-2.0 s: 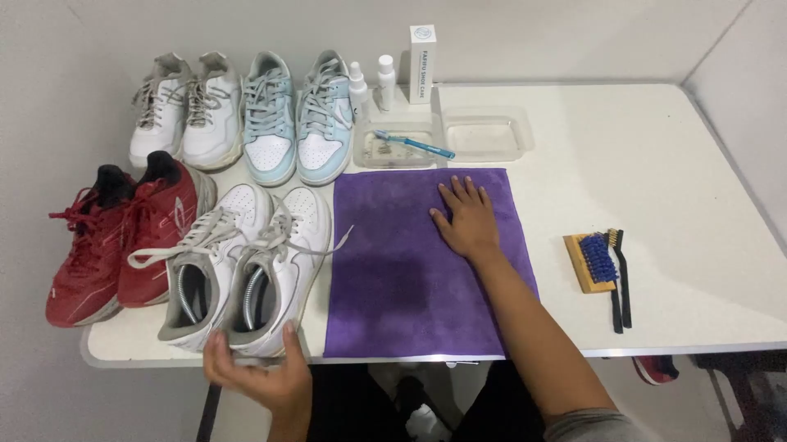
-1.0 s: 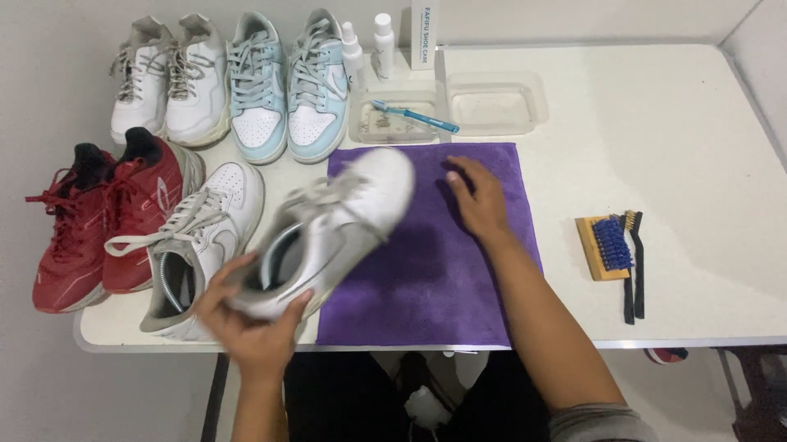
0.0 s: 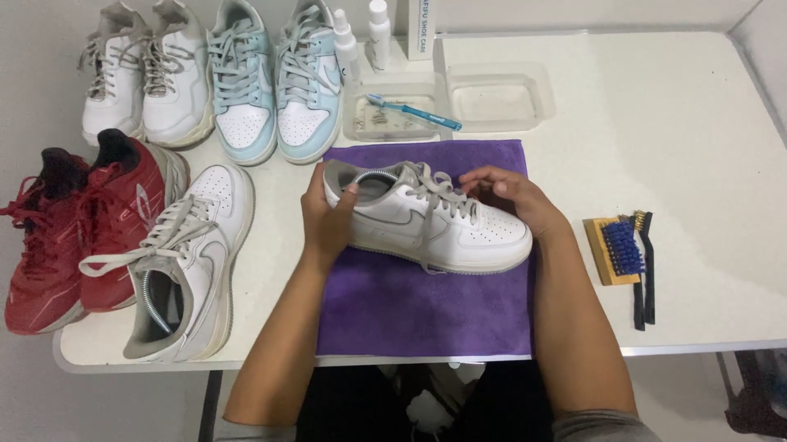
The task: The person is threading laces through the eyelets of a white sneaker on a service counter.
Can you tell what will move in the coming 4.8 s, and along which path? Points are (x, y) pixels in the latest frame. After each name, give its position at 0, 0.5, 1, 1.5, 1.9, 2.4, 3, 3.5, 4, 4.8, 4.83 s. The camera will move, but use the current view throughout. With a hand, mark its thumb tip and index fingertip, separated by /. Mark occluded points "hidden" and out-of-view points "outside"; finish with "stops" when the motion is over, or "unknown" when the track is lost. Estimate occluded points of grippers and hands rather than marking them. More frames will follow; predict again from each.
white leather sneaker: (424, 223) (418, 229) (418, 226) (404, 226) (418, 224) (465, 229) (458, 241) (447, 240) (443, 240) (450, 240) (450, 240)
off-white shoelace: (438, 196) (436, 214) (429, 212) (418, 219) (430, 217) (473, 224) (467, 236) (456, 236) (445, 238) (451, 225) (451, 225)
left hand: (354, 185)/(347, 166) (341, 188)/(344, 169) (334, 181)/(342, 173) (321, 189)/(331, 178) (357, 211)/(340, 153) (453, 249)/(443, 203) (444, 242)/(447, 215) (438, 258)/(428, 185) (433, 238)/(419, 190) (426, 217)/(454, 216) (429, 216)/(451, 216)
right hand: (496, 185)/(462, 177) (483, 201)/(452, 187) (463, 218)/(445, 195) (417, 272)/(414, 191) (416, 264)/(440, 195) (438, 254)/(490, 206) (441, 277)/(483, 201) (487, 261)/(477, 209) (526, 241)/(526, 206) (457, 207)/(461, 210) (461, 204)/(465, 209)

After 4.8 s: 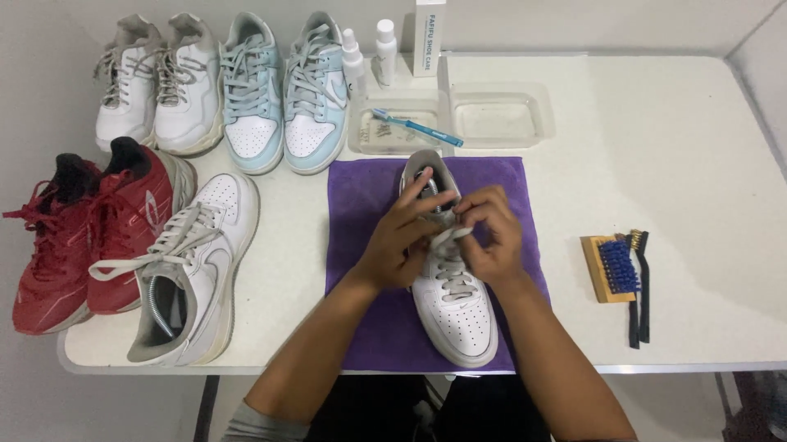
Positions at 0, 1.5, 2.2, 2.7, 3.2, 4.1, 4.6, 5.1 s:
off-white shoelace: (449, 243) (437, 241) (442, 243) (446, 237) (426, 243) (443, 248) stops
wooden brush with blue bristles: (611, 266) (611, 266) (611, 266) (611, 266) (611, 266) (611, 266) (606, 261) (574, 257)
thin black wire brush: (632, 293) (632, 293) (632, 293) (632, 293) (632, 293) (632, 293) (633, 274) (597, 267)
thin black wire brush: (644, 285) (644, 285) (644, 285) (644, 285) (644, 285) (644, 285) (640, 271) (605, 265)
left hand: (426, 236)/(448, 236) (418, 232)/(422, 234) (425, 227)/(438, 225) (405, 214)/(407, 228) (390, 263)/(409, 244) (379, 194)/(389, 221) (378, 206)/(386, 221) (381, 204)/(384, 225)
right hand: (457, 225)/(462, 229) (429, 252)/(440, 237) (450, 232)/(455, 239) (489, 217)/(497, 227) (429, 244)/(431, 240) (513, 233)/(515, 221) (629, 300)/(634, 277) (592, 291)/(607, 277)

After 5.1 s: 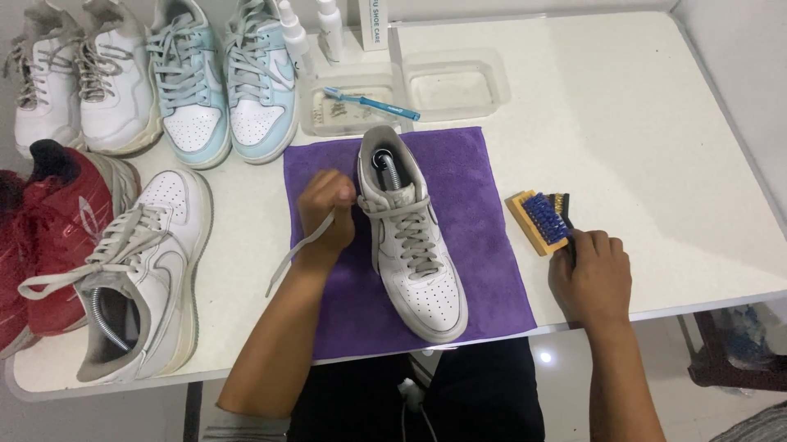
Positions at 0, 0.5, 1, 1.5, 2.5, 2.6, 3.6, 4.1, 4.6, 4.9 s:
thin black wire brush: (562, 228) (550, 217) (569, 222) (567, 225) (565, 242) stops
thin black wire brush: (569, 226) (564, 216) (588, 225) (579, 225) (579, 241) stops
left hand: (340, 186)/(347, 208) (348, 182)/(348, 207) (346, 180)/(348, 207) (345, 187)/(347, 206) (386, 212)/(379, 204) (380, 204)/(381, 206) (358, 201)/(379, 210) (282, 180)/(329, 198) (399, 219)/(382, 199) (421, 226)/(392, 188)
right hand: (560, 253)/(573, 237) (519, 255)/(557, 225) (525, 257)/(561, 252) (578, 233)/(576, 221) (406, 186)/(417, 194) (430, 177)/(430, 202) (489, 186)/(448, 213) (483, 182)/(448, 205) (392, 219)/(421, 222) (531, 167)/(484, 202)

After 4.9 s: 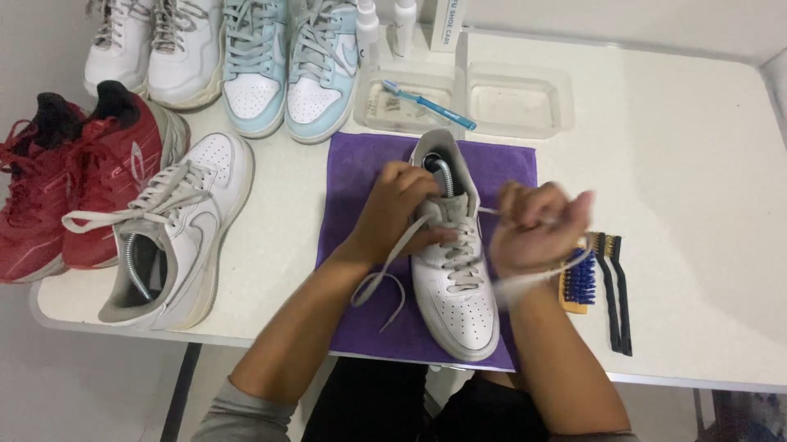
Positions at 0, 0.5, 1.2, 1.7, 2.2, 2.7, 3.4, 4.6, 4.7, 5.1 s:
off-white shoelace: (457, 242) (447, 240) (443, 239) (446, 239) (450, 233) (449, 231) (443, 231) (451, 224) (452, 231) (458, 231)
left hand: (460, 239)/(437, 195) (442, 217)/(424, 198) (430, 220)/(438, 197) (431, 210)/(443, 194) (437, 218)/(442, 199) (433, 214)/(441, 197) (437, 210)/(441, 197) (431, 218)/(438, 201) stops
right hand: (592, 203)/(531, 228) (490, 184)/(508, 206) (441, 222)/(449, 218) (454, 226)/(465, 220) (487, 195)/(491, 214) (495, 186)/(485, 211) (451, 210)/(442, 204) (442, 204)/(472, 204) (454, 192)/(467, 212) (637, 167)/(626, 184)

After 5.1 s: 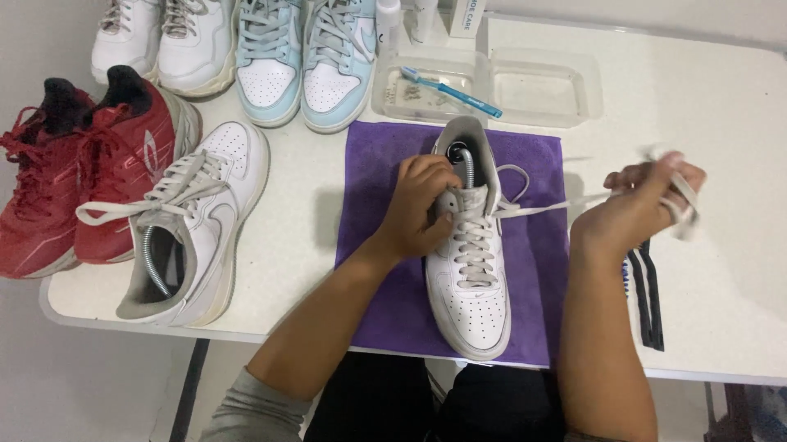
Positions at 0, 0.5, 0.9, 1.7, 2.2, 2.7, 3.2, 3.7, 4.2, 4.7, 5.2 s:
left hand: (454, 212)/(461, 192) (457, 214)/(470, 182) (484, 216)/(474, 211) (483, 205)/(461, 221) (499, 222)/(482, 162) (472, 215)/(477, 202) (464, 206)/(468, 221) (489, 213)/(488, 185) (481, 191)/(486, 186) (402, 169)/(413, 162) (487, 199)/(488, 191)
right hand: (676, 158)/(661, 176) (510, 195)/(494, 189) (505, 194)/(484, 189) (503, 190)/(493, 198) (494, 195)/(492, 200) (500, 187)/(494, 198) (497, 183)/(493, 199) (500, 184)/(491, 197) (499, 188)/(491, 195) (496, 194)/(489, 196) (494, 197)/(487, 194)

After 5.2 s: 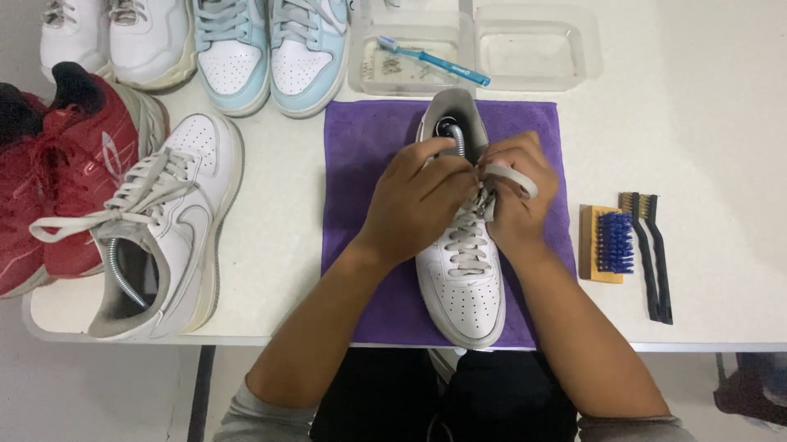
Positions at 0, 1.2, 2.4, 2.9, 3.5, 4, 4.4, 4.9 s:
left hand: (476, 181)/(476, 172) (347, 139)/(382, 166) (458, 213)/(457, 189) (469, 214)/(472, 206) (459, 229)/(445, 226) (460, 222)/(475, 202) (469, 202)/(449, 179) (463, 205)/(441, 185)
right hand: (485, 176)/(478, 172) (501, 155)/(492, 179) (514, 161)/(478, 169) (513, 165)/(481, 177) (508, 166)/(481, 182) (465, 209)/(478, 189) (453, 202)/(459, 199) (478, 206)/(474, 209)

